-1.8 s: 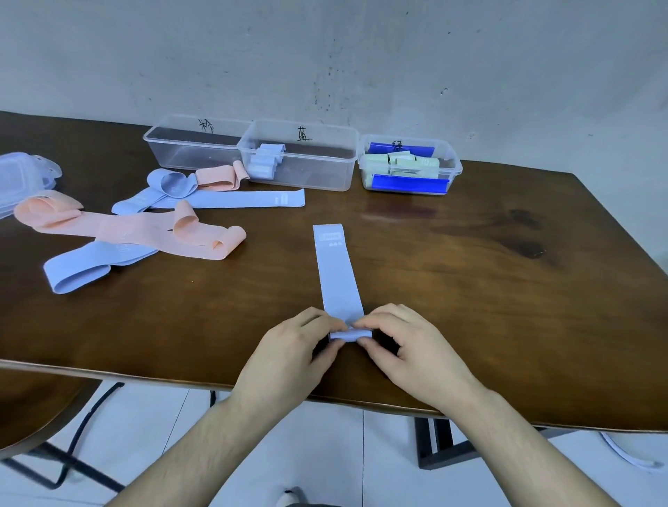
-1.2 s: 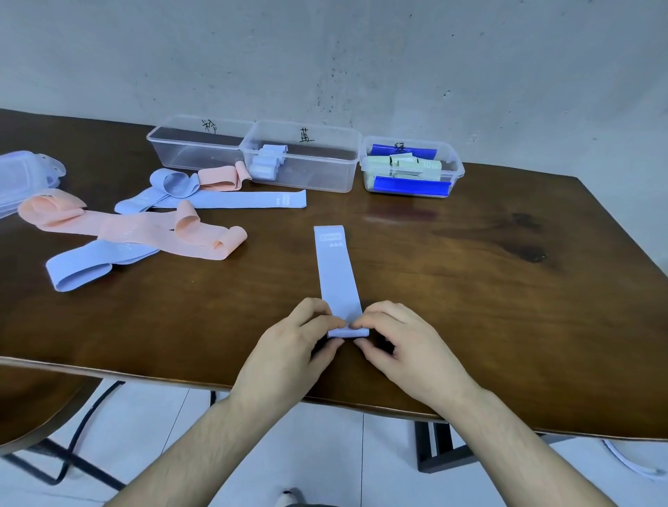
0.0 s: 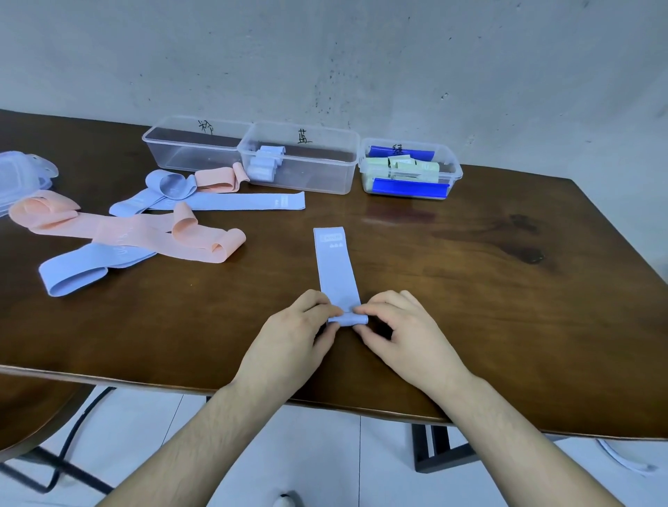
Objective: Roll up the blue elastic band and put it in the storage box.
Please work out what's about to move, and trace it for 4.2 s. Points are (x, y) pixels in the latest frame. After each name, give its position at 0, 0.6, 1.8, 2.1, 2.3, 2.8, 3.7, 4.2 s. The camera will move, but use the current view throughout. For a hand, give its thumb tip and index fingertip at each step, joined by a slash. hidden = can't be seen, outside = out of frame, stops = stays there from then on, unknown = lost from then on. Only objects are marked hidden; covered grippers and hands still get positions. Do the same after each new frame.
blue elastic band: (337, 280) (337, 278) (345, 298) (346, 297) (345, 295) (344, 290) (343, 281) (343, 277)
left hand: (334, 328)/(338, 314) (337, 327)/(340, 308) (343, 345)/(347, 331) (340, 336)/(343, 320) (341, 337)/(343, 322) (341, 333)/(344, 314) (334, 309)/(339, 297) (335, 299)/(341, 286)
right hand: (357, 326)/(352, 308) (358, 318)/(349, 301) (364, 341)/(357, 330) (364, 341)/(357, 324) (363, 335)/(355, 317) (361, 328)/(354, 312) (357, 311)/(349, 295) (356, 305)/(349, 284)

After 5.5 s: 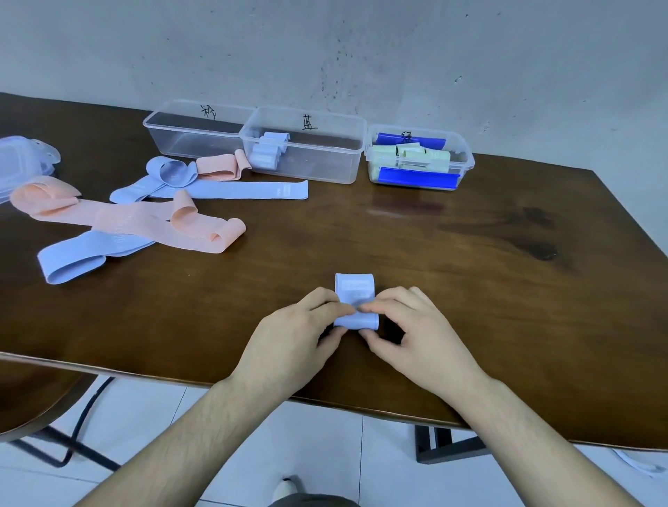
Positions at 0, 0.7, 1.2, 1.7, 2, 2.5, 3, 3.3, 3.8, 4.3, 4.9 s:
blue elastic band: (356, 303) (356, 297) (356, 294) (356, 289) (356, 289) (359, 321) (358, 318) (358, 312) (358, 286) (330, 250) (295, 259)
left hand: (341, 331)/(349, 313) (344, 311)/(351, 292) (339, 310)/(347, 295) (338, 305)/(344, 288) (344, 296)/(347, 279) (345, 333)/(350, 315) (349, 324)/(351, 304) (348, 323)/(351, 299) (346, 283)/(350, 263) (325, 244)/(327, 231) (302, 246)/(296, 214)
right hand: (364, 331)/(356, 308) (366, 322)/(359, 297) (366, 310)/(361, 287) (366, 302)/(362, 281) (365, 301)/(359, 281) (367, 333)/(360, 314) (367, 335)/(365, 313) (366, 321)/(362, 300) (365, 292)/(357, 272) (324, 262)/(334, 249) (284, 284)/(277, 227)

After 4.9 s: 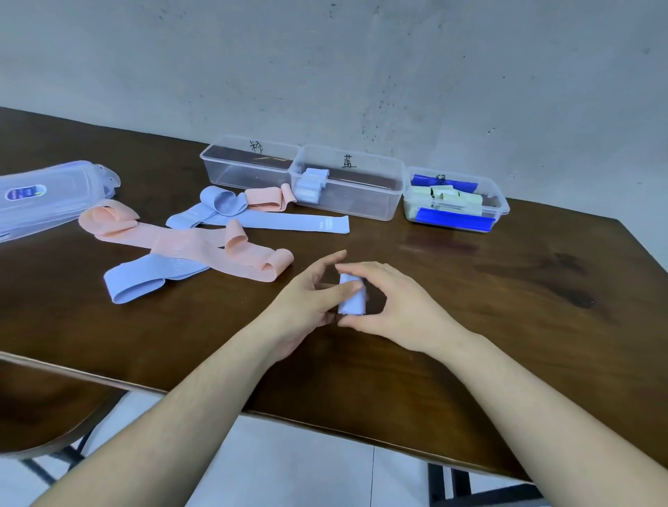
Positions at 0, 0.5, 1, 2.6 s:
blue elastic band: (352, 295) (320, 265) (342, 244) (329, 156)
left hand: (362, 284)/(352, 251) (320, 259)/(320, 247) (339, 228)/(338, 217) (324, 162)/(327, 149)
right hand: (340, 319)/(336, 263) (310, 282)/(303, 239) (335, 265)/(329, 233) (331, 167)/(331, 156)

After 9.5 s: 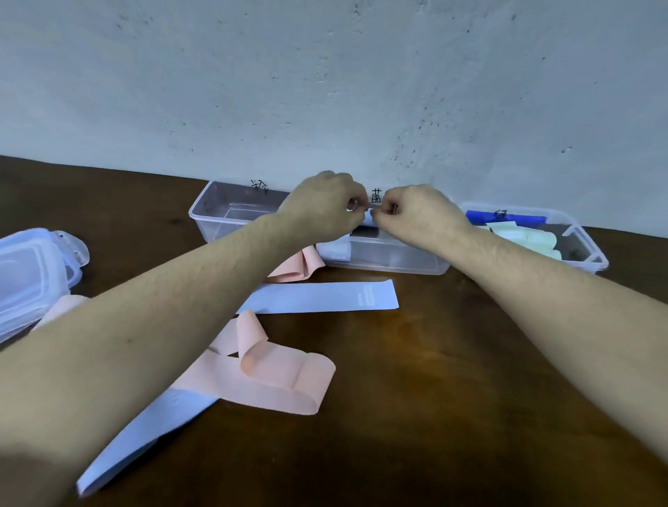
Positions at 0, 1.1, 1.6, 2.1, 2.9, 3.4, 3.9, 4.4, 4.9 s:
blue elastic band: (308, 297) (409, 331) (567, 418) (519, 459) (503, 440) (538, 471) (553, 488) (559, 502) (553, 497)
left hand: (359, 205)/(364, 206) (423, 295)/(407, 304) (542, 319)/(543, 338) (486, 360)/(468, 346) (455, 342)/(458, 332) outside outside outside outside
right hand: (376, 212)/(390, 223) (447, 281)/(455, 279) (562, 392)/(529, 384) (538, 447)/(521, 441) (515, 416)/(518, 416) outside outside outside outside

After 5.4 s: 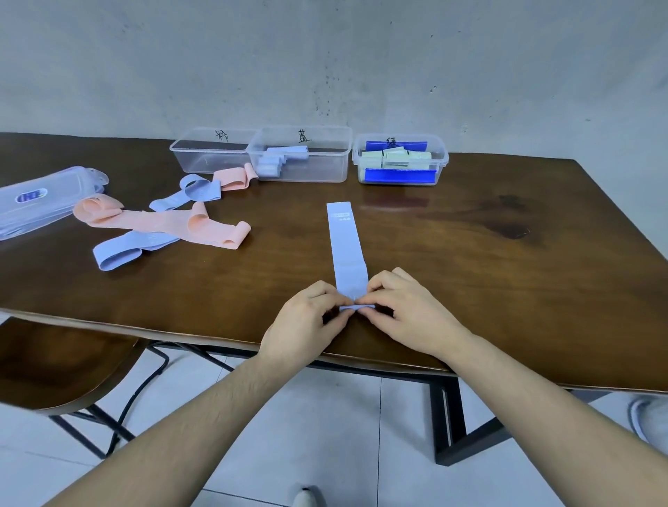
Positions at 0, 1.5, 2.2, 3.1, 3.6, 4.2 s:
right hand: (361, 309)/(353, 304) (361, 306)/(359, 301) (365, 301)/(360, 297) (365, 302)/(361, 287) (363, 297)/(355, 285) (363, 301)/(357, 292)

